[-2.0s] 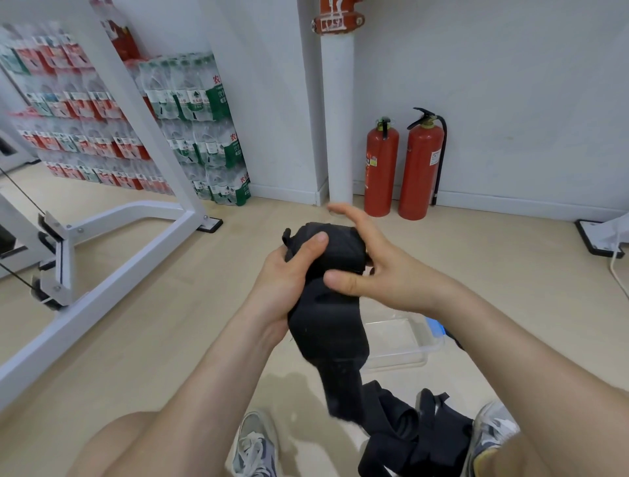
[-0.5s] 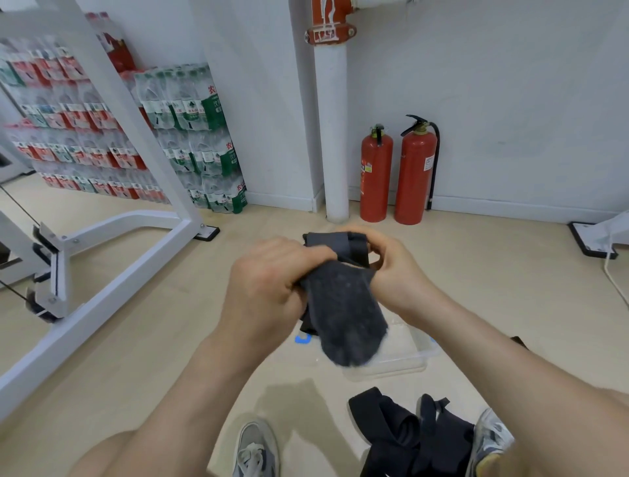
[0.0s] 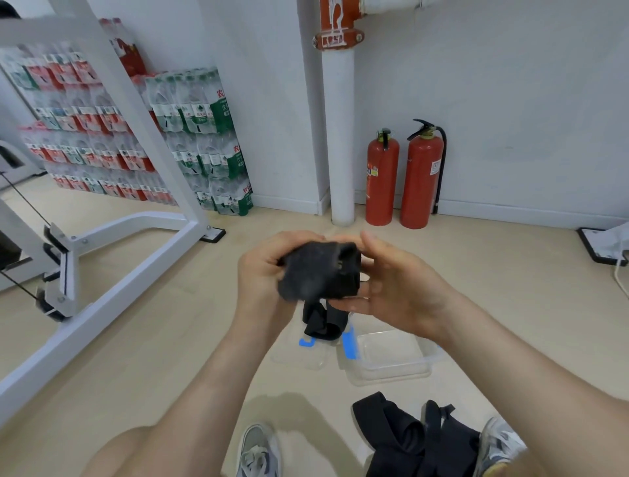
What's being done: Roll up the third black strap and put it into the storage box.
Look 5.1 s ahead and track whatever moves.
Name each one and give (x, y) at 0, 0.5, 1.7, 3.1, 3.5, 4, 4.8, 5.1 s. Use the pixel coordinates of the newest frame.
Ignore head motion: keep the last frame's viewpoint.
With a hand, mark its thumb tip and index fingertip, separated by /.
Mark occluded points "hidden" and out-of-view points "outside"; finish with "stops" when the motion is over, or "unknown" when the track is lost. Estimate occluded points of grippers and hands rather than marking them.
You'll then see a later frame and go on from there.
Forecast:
black wrist strap with plain tab: (320, 270) (344, 263) (329, 262) (326, 258) (323, 271) (319, 261) (310, 388) (300, 391)
left hand: (322, 255)/(325, 244) (342, 278)/(350, 265) (331, 263)/(332, 241) (315, 234)/(314, 232) (331, 248)/(320, 228) (328, 233)/(327, 254) (297, 366)/(317, 373) (282, 378)/(290, 383)
right hand: (343, 245)/(320, 248) (348, 272)/(332, 245) (332, 277)/(329, 244) (323, 289)/(324, 215) (344, 239)/(335, 269) (341, 244)/(323, 254) (305, 376)/(310, 358) (332, 389)/(326, 368)

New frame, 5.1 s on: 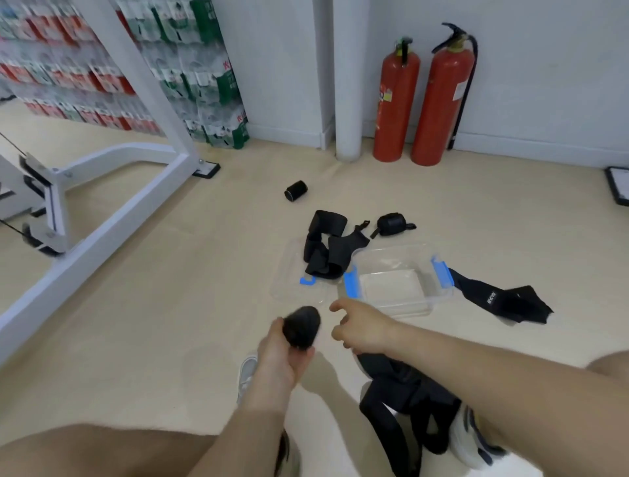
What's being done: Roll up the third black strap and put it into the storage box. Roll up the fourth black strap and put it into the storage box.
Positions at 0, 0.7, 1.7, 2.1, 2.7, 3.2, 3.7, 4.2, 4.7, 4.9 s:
black wrist strap with plain tab: (302, 327) (203, 304) stops
black strap with yellow XUEYING logo: (432, 403) (440, 362) (444, 304) (480, 330) (382, 268) (501, 328) (490, 354) (467, 476) (444, 394) (413, 373)
black strap with small white logo: hidden hidden (379, 351) (394, 379) (417, 402) (369, 351) (396, 373) (321, 450) (257, 270) (257, 275)
black strap with white label and yellow diamond: (378, 367) (383, 348) (336, 323) (346, 336) (341, 330) stops
left hand: (284, 318)/(292, 322) (382, 392)/(391, 386) (331, 312)/(334, 311) (406, 302)/(433, 312) (344, 235)/(361, 211) (406, 330)/(378, 325) (441, 399)/(403, 308) (384, 422)/(372, 424) (209, 226)/(200, 187) (247, 262)/(240, 213)
right hand: (336, 331)/(330, 309) (429, 375)/(443, 368) (463, 283)/(447, 290) (489, 244)/(480, 242) (471, 316)/(461, 315) (494, 263)/(445, 254) (528, 269)/(428, 269) (397, 439)/(382, 397) (432, 386)/(406, 346) (412, 371)/(394, 337)

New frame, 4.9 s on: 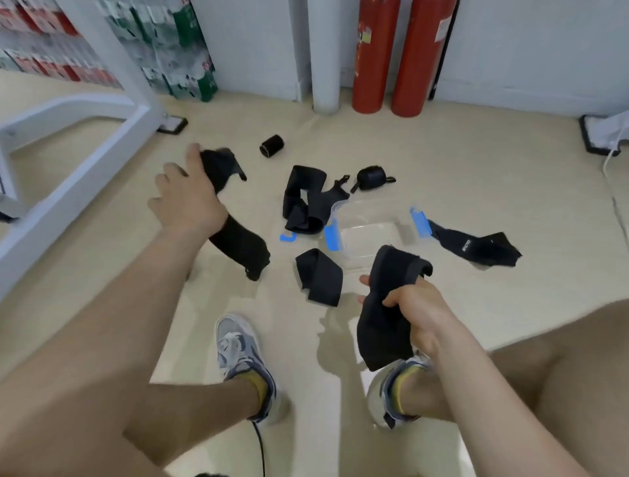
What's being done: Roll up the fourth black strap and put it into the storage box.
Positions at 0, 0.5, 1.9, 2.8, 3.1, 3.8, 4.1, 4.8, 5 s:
black strap with yellow XUEYING logo: (388, 305) (367, 305) (374, 279) (440, 346) (418, 322) (357, 189) (370, 300) (359, 278) (360, 252)
black strap with small white logo: (234, 231) (245, 263) stops
black strap with white label and yellow diamond: (319, 276) (324, 269) (317, 226) (336, 244) (263, 183) (249, 252) (246, 292) (232, 278) (218, 248)
left hand: (220, 210)/(208, 158) (326, 274)/(327, 267) (250, 180)/(261, 174) (280, 115)/(274, 113) (208, 120)/(203, 57) (212, 167)/(248, 112) (228, 144)/(230, 144) (229, 193)/(223, 158) (208, 154)/(208, 117)
right hand: (388, 306)/(371, 277) (363, 280)/(358, 287) (347, 267)/(359, 263) (371, 292)/(384, 304) (396, 275)/(377, 260) (293, 218)/(297, 189) (307, 254)/(299, 206) (371, 186)/(329, 193) (352, 221)/(334, 173)

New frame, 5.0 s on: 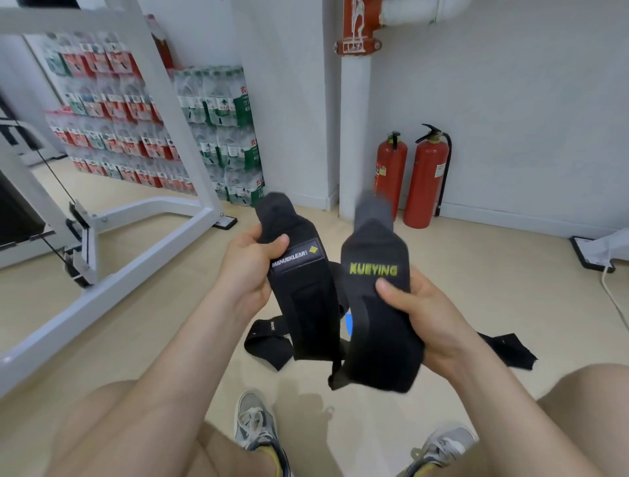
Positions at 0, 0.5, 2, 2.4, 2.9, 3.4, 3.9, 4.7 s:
black strap with yellow XUEYING logo: (378, 305) (371, 323) (337, 322) (319, 298) (350, 297) (332, 347) (331, 332) (308, 289)
black strap with white label and yellow diamond: (303, 285) (300, 274) (271, 371) (273, 383) stops
black strap with grey lettering: hidden hidden (310, 300) (305, 282) (257, 295) (259, 293) (262, 291) (270, 306)
black strap with yellow XUEYING logo: (328, 272) (328, 272) (328, 272) (328, 272) (328, 272) (328, 272) (323, 306) (292, 292)
left hand: (286, 240)/(289, 220) (302, 232)/(309, 220) (273, 320)/(282, 321) (308, 296)/(303, 277) (258, 290)/(264, 291) (265, 299)/(251, 289) (307, 318)/(311, 295) (297, 264)/(307, 262)
right hand: (374, 284)/(363, 254) (358, 301)/(352, 299) (343, 274)/(343, 283) (301, 267)/(307, 279) (340, 291)/(341, 286) (329, 339)/(326, 328) (335, 326)/(323, 311) (293, 278)/(293, 270)

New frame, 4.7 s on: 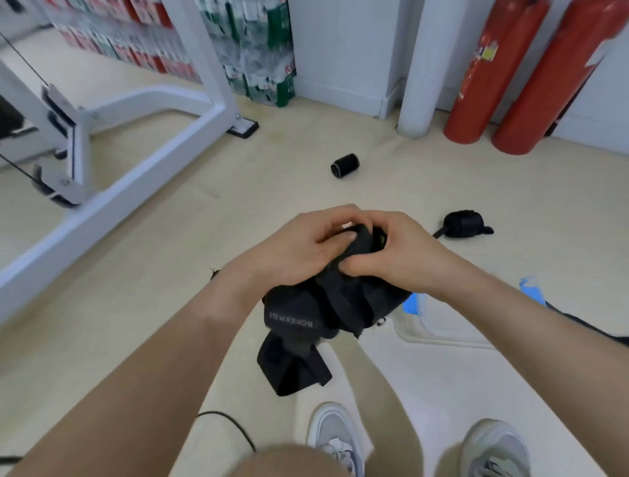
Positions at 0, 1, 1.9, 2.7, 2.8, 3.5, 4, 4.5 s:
black strap with yellow XUEYING logo: (369, 290) hidden outside outside outside outside (626, 238) (614, 326)
black strap with yellow XUEYING logo: (334, 275) hidden (534, 45) outside outside (594, 2) (533, 57) (568, 36)

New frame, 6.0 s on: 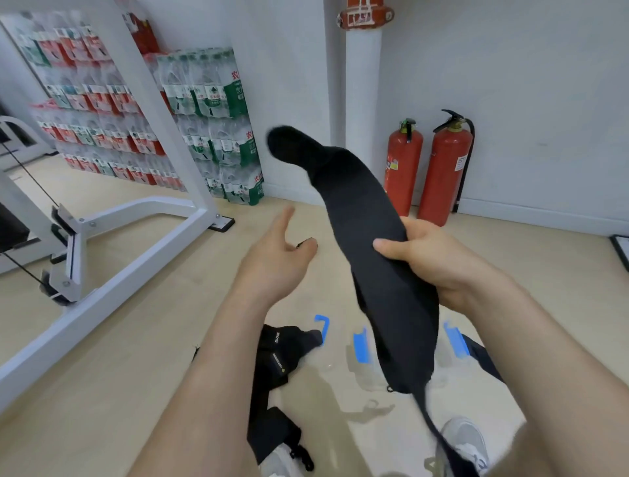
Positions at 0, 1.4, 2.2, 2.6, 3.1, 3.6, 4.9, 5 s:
black strap with yellow XUEYING logo: (383, 261) (335, 291) (335, 302) (335, 290) (326, 281) (316, 242) (318, 245) (316, 253)
black strap with yellow XUEYING logo: (378, 329) (355, 358) (336, 358) (368, 343) (337, 332) (311, 265) (345, 353) (342, 372)
left hand: (312, 234)/(298, 204) (316, 236)/(321, 231) (322, 229)/(340, 231) (318, 240)/(318, 238) (313, 311)/(317, 305) (300, 258)/(299, 248) (301, 309)/(310, 265) (289, 349)/(311, 276)
right hand: (370, 243)/(358, 232) (336, 274)/(334, 215) (345, 240)/(334, 221) (361, 250)/(344, 231) (361, 239)/(347, 213) (306, 275)/(336, 206) (308, 284)/(322, 214) (315, 287)/(313, 222)

